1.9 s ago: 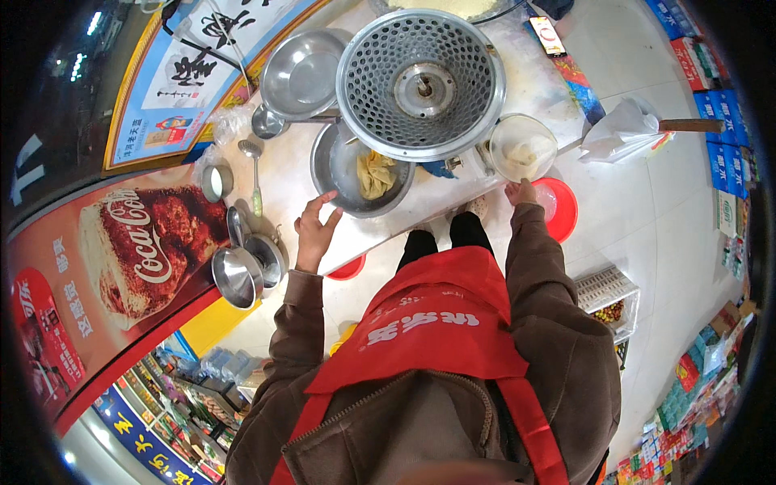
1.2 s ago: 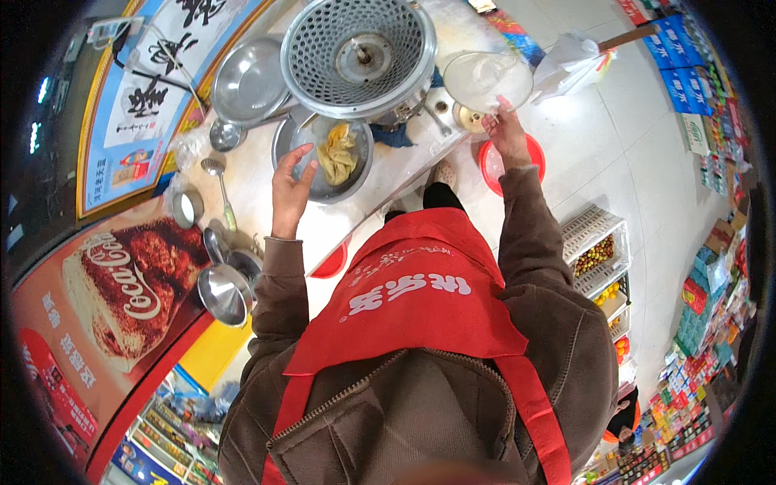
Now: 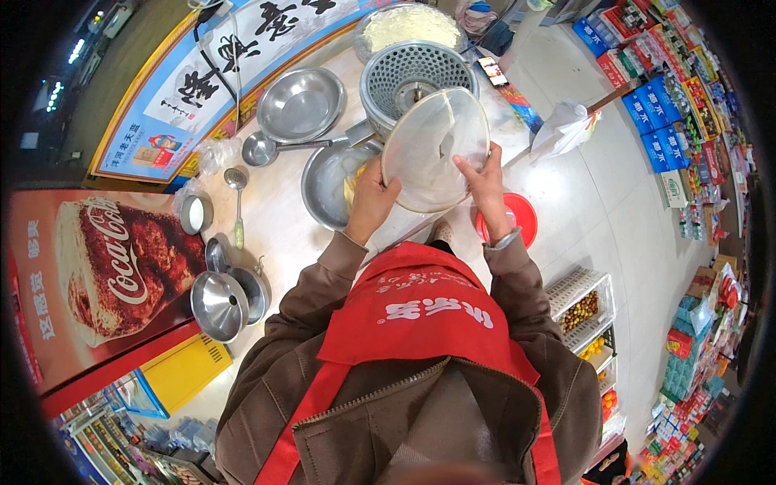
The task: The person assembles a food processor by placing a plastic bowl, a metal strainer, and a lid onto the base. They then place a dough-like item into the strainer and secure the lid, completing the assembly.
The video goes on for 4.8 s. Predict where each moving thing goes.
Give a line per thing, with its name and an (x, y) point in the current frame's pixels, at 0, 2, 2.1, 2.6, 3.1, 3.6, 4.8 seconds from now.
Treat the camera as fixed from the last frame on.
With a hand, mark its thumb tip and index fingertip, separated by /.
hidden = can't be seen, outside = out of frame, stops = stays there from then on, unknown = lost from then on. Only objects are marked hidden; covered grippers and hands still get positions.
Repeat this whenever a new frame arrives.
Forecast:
translucent mesh filter screen: (435, 149) (440, 168) (441, 169) (438, 170) (439, 170) (439, 171) (422, 82)
left hand: (401, 178)/(397, 148) (412, 141)/(419, 123) (396, 135)/(403, 117) (403, 138)/(412, 125) (397, 132)/(399, 124) (401, 134)/(404, 126) (388, 90)/(373, 63)
right hand: (460, 157)/(481, 144) (484, 162)/(485, 163) (484, 162)/(486, 162) (481, 162)/(482, 163) (481, 163)/(482, 163) (481, 164)/(482, 163) (459, 82)/(478, 51)

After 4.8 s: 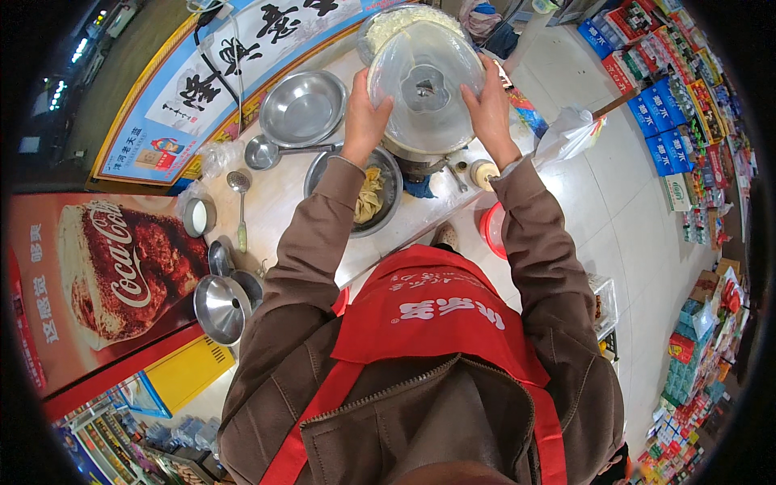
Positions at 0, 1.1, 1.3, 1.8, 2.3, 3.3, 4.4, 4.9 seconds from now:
left hand: (391, 97)/(375, 68) (393, 104)/(387, 76) (395, 99)/(383, 73) (389, 91)/(386, 76) (384, 96)/(386, 84) (391, 95)/(378, 67) (386, 93)/(389, 70) (386, 90)/(387, 66)
right hand: (462, 88)/(482, 57) (454, 89)/(454, 68) (454, 89)/(453, 68) (455, 87)/(446, 64) (455, 86)/(444, 62) (458, 85)/(445, 63) (459, 91)/(455, 70) (454, 84)/(452, 66)

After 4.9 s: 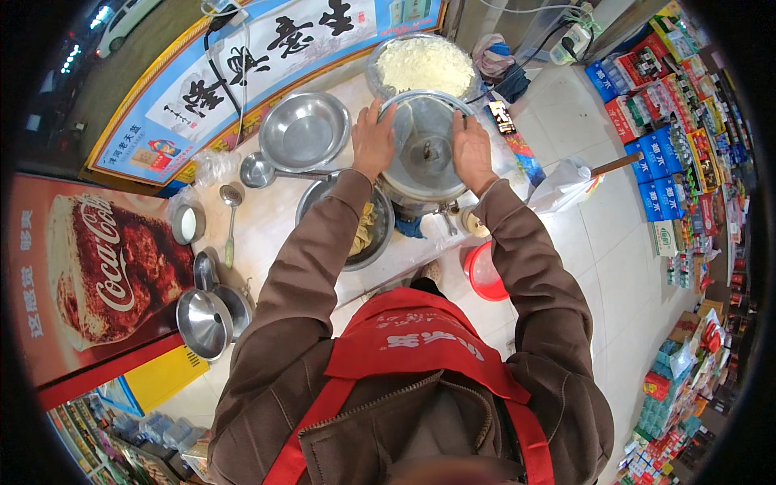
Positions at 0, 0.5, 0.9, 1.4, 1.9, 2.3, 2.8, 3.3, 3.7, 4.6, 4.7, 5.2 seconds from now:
left hand: (391, 131)/(396, 107) (382, 132)/(395, 107) (381, 133)/(394, 107) (383, 132)/(394, 105) (388, 131)/(383, 106) (408, 168)/(408, 158) (408, 157)/(406, 158) (404, 138)/(416, 112) (404, 136)/(419, 116) (420, 151)/(411, 148) (421, 149)/(412, 146) (422, 154)/(417, 151)
right hand: (460, 134)/(461, 114) (460, 133)/(458, 110) (418, 180)/(421, 171) (414, 172)/(420, 176) (423, 173)/(439, 176) (428, 174)/(444, 174) (426, 174)/(442, 172) (402, 148)/(401, 154) (419, 172)/(430, 172) (429, 163)/(449, 159) (430, 163)/(449, 159) (436, 157)/(447, 157)

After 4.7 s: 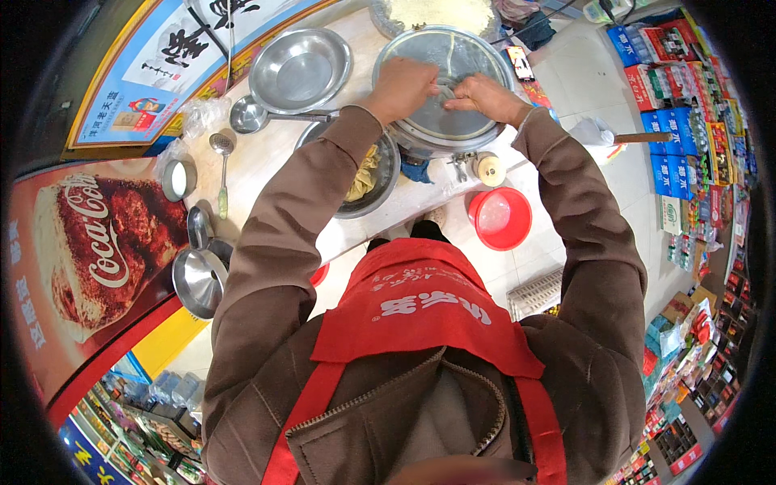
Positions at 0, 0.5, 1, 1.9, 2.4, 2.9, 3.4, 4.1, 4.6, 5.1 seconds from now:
left hand: (436, 91)/(426, 86) (437, 96)/(430, 93) (434, 101)/(430, 102) (425, 114)/(422, 109) (431, 109)/(431, 106) (439, 104)/(437, 102) (441, 107)/(436, 104) (392, 126)/(372, 99) (422, 108)/(427, 104) (413, 99)/(420, 98)
right hand: (446, 107)/(466, 104) (453, 101)/(465, 101) (446, 105)/(451, 104) (447, 98)/(463, 99) (451, 97)/(462, 97) (442, 114)/(447, 106) (445, 120)/(451, 112) (466, 150)/(469, 125) (445, 105)/(451, 103) (441, 115)/(442, 107)

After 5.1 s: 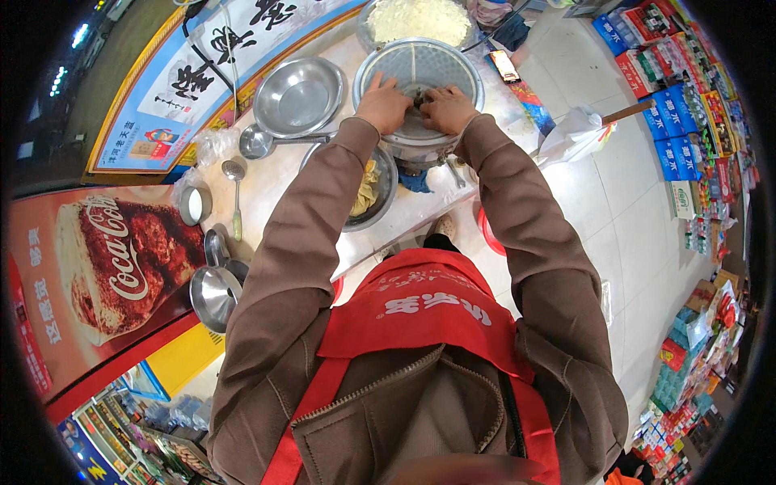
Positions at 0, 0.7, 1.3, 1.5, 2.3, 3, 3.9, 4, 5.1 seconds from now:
cream plastic disc with center hole: (483, 172) (483, 172) (488, 174) (491, 176) (344, 180) (339, 209) (310, 188) (309, 185) (342, 155)
left hand: (397, 111)/(404, 109) (378, 89)/(390, 79) (294, 247)/(287, 236) (304, 260)/(300, 252) (309, 306)/(310, 300) (311, 290)/(314, 285) (298, 200)/(308, 198) (301, 196)/(309, 194) (313, 159)/(320, 153)
right hand: (425, 122)/(427, 115) (441, 90)/(442, 86) (481, 198)/(488, 191) (490, 179)/(491, 186) (352, 176)/(354, 169) (340, 199)/(337, 192) (305, 192)/(306, 188) (309, 187)/(313, 183) (354, 152)/(359, 148)

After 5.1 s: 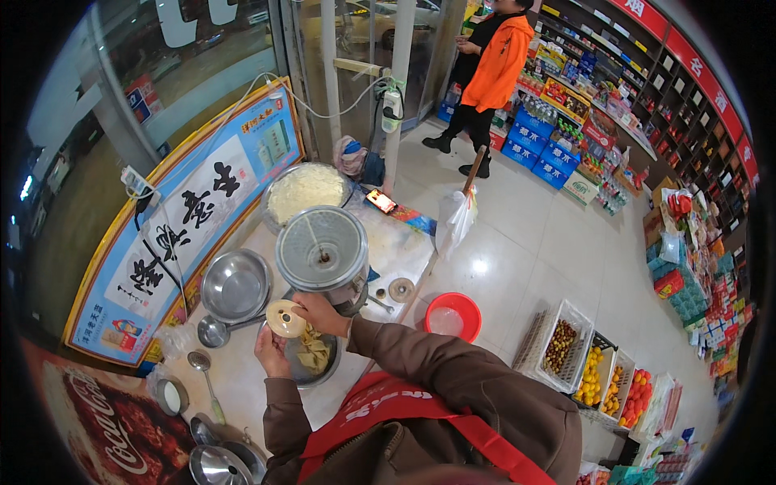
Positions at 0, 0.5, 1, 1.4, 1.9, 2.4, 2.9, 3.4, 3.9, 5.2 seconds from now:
cream plastic disc with center hole: (286, 318) (278, 326) (286, 331) (290, 325) (289, 298) (297, 298) (311, 251) (324, 248) (325, 252) (324, 257)
left hand: (265, 328)/(269, 323) (285, 331)/(271, 315) (281, 332)/(282, 331) (283, 329)/(283, 322) (278, 304)/(281, 293) (286, 295)/(288, 292) (300, 250)/(301, 249) (318, 247)/(317, 246) (316, 260)/(317, 259) (318, 276)/(321, 277)
right hand: (294, 309)/(296, 306) (288, 330)/(288, 326) (292, 321)/(293, 319) (295, 314)/(297, 311) (303, 292)/(298, 285) (309, 287)/(303, 272) (326, 246)/(323, 245) (331, 246)/(332, 245) (337, 256)/(336, 254) (335, 257)/(335, 256)

